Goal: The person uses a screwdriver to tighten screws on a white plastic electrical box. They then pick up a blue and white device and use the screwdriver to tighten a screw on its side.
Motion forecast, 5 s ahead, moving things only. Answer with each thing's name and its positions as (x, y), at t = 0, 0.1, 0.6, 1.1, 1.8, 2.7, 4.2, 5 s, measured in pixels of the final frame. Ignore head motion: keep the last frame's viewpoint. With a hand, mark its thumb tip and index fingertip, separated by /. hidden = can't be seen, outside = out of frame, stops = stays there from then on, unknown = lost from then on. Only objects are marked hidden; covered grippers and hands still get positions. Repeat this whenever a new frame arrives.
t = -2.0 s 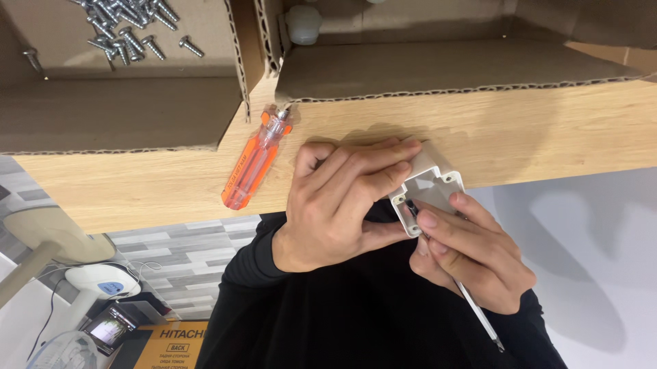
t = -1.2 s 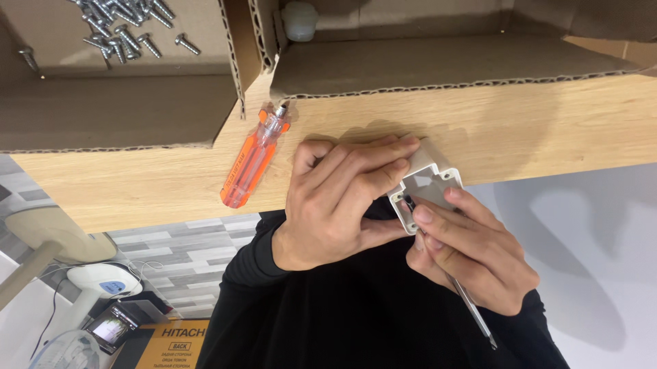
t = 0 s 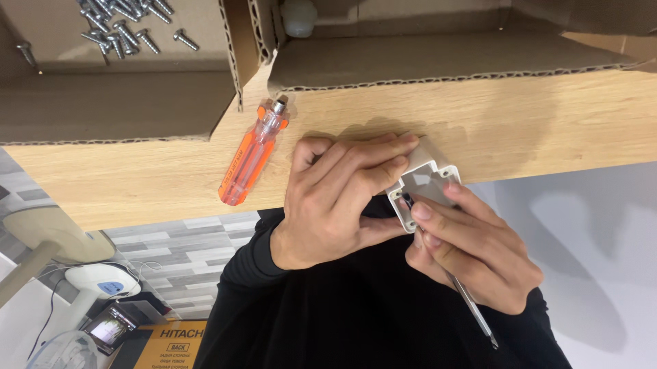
white plastic electrical box: (422, 186) (421, 187) (422, 186) (423, 186) (423, 187) (422, 190) (423, 195) (402, 196)
metal screwdriver shaft: (451, 273) (449, 270) (450, 273) (449, 271) (450, 273) (446, 274) (464, 284) (495, 286)
left hand: (419, 222)/(401, 167) (421, 220)/(402, 166) (420, 218)/(401, 167) (422, 215)/(403, 168) (426, 215)/(403, 168) (423, 218)/(402, 167) (432, 220)/(402, 168) (408, 202)/(398, 159)
right hand: (417, 223)/(431, 234) (418, 219)/(428, 230) (419, 221)/(432, 237) (418, 222)/(427, 238) (420, 222)/(430, 239) (412, 213)/(419, 237) (417, 225)/(435, 237) (442, 246)/(443, 221)

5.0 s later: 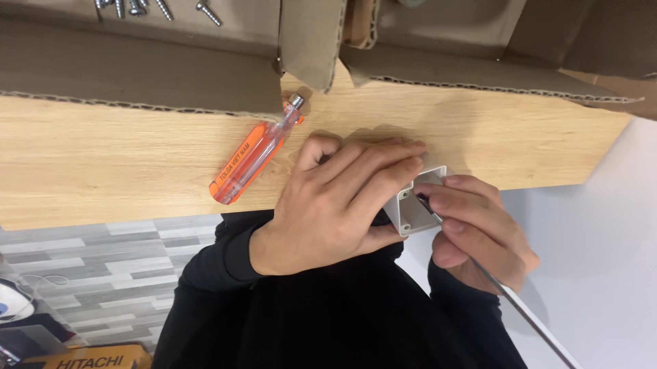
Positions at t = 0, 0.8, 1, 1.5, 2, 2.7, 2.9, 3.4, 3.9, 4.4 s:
metal screwdriver shaft: (498, 284) (473, 283) (472, 282) (478, 285) (489, 280) (483, 279) (481, 282) (483, 286) (485, 286) (496, 284)
left hand: (424, 205)/(414, 163) (417, 188)/(409, 166) (421, 194)/(408, 165) (409, 190)/(406, 169) (410, 190)/(406, 168) (409, 186)/(405, 170) (403, 183)/(406, 170) (412, 193)/(407, 170) (408, 191)/(405, 170) (415, 194)/(406, 170)

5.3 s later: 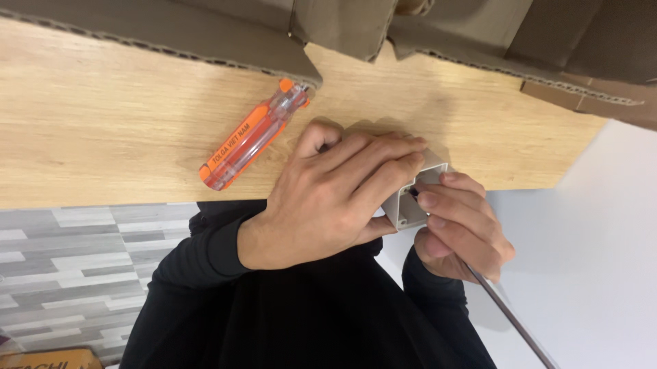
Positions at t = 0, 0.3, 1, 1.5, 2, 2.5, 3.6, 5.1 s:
white plastic electrical box: (415, 190) (414, 191) (414, 192) (415, 192) (413, 192) (413, 192) (412, 193) outside
metal screwdriver shaft: (479, 278) (473, 279) (475, 280) (477, 281) (478, 281) (477, 280) (482, 282) (617, 221)
left hand: (421, 189)/(412, 162) (427, 194)/(411, 162) (420, 193)/(411, 164) (418, 195)/(412, 163) (419, 201)/(409, 168) (420, 200)/(409, 169) (408, 207)/(407, 169) outside
right hand: (443, 247)/(441, 225) (437, 247)/(437, 224) (434, 245)/(437, 222) (437, 247)/(439, 223) (436, 248)/(440, 224) (440, 251)/(442, 224) (443, 252)/(444, 224) (597, 202)/(542, 162)

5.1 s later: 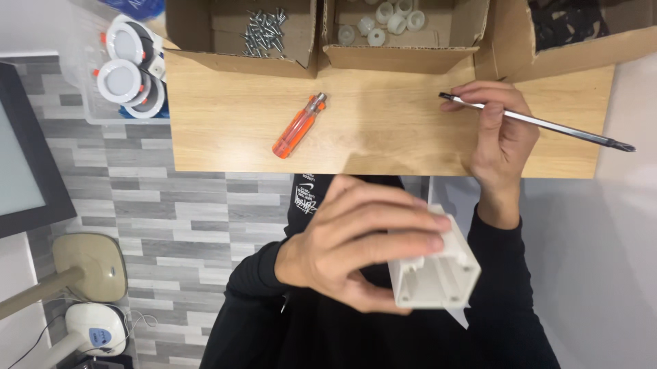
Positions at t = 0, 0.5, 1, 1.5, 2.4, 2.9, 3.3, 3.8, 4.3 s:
white plastic electrical box: (433, 261) (429, 290) (360, 170) (300, 189) (323, 200) (324, 197) (327, 195) (326, 193) (323, 192)
metal screwdriver shaft: (534, 121) (528, 120) (524, 118) (525, 116) (502, 115) stops
left hand: (420, 307)/(436, 241) (424, 337)/(433, 263) (388, 203)/(377, 156) (304, 224)/(274, 148) (323, 230)/(298, 192) (314, 231)/(304, 187) (310, 223)/(312, 193) (313, 216)/(286, 205) (313, 214)/(284, 203)
right hand: (495, 102)/(465, 97) (490, 104)/(458, 101) (483, 103)/(452, 103) (483, 100)/(452, 100) (478, 102)/(451, 103) stops

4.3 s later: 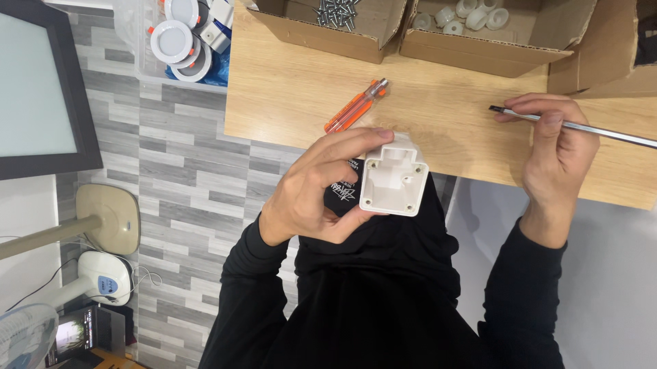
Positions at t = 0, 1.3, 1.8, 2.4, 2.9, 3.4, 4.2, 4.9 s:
metal screwdriver shaft: (579, 127) (590, 130) (574, 125) (525, 86) (455, 97) (448, 108) (449, 107) (462, 98)
blue and white socket device: hidden hidden hidden hidden (268, 57) (283, 59) (148, 56) (409, 152)
right hand: (554, 109)/(518, 109) (550, 112)/(515, 113) (539, 103)/(505, 104) (519, 88)/(523, 97) (455, 95)/(465, 101) (450, 106)/(459, 113) (451, 107)/(463, 110) (403, 174)/(433, 127)

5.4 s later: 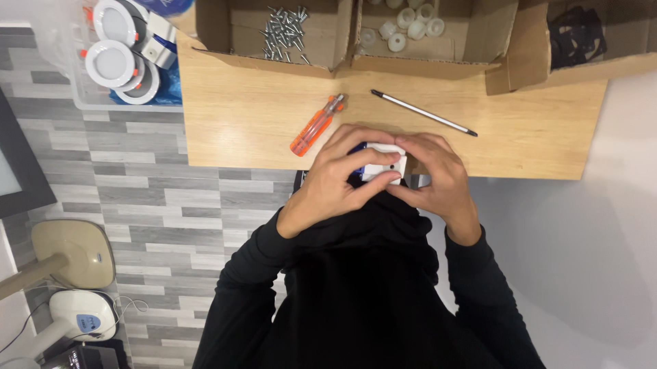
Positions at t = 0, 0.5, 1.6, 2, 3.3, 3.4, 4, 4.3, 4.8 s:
white plastic cable gland: (391, 165) (397, 157) (395, 164) (392, 164) hidden hidden (417, 25) hidden hidden
left hand: (399, 177)/(400, 160) (389, 170)/(406, 171) (392, 173)/(403, 176) (418, 183)/(419, 144) (397, 176)/(400, 180) (397, 174)/(398, 177) (434, 52)/(397, 54) (400, 111)/(387, 102) (337, 138)/(329, 111)
right hand: (377, 180)/(399, 139) (376, 175)/(398, 139) (374, 176)/(400, 140) (378, 177)/(403, 143) (375, 176)/(402, 140) (375, 176)/(402, 141) (371, 175)/(397, 140) (370, 180)/(397, 140) (415, 128)/(420, 115)

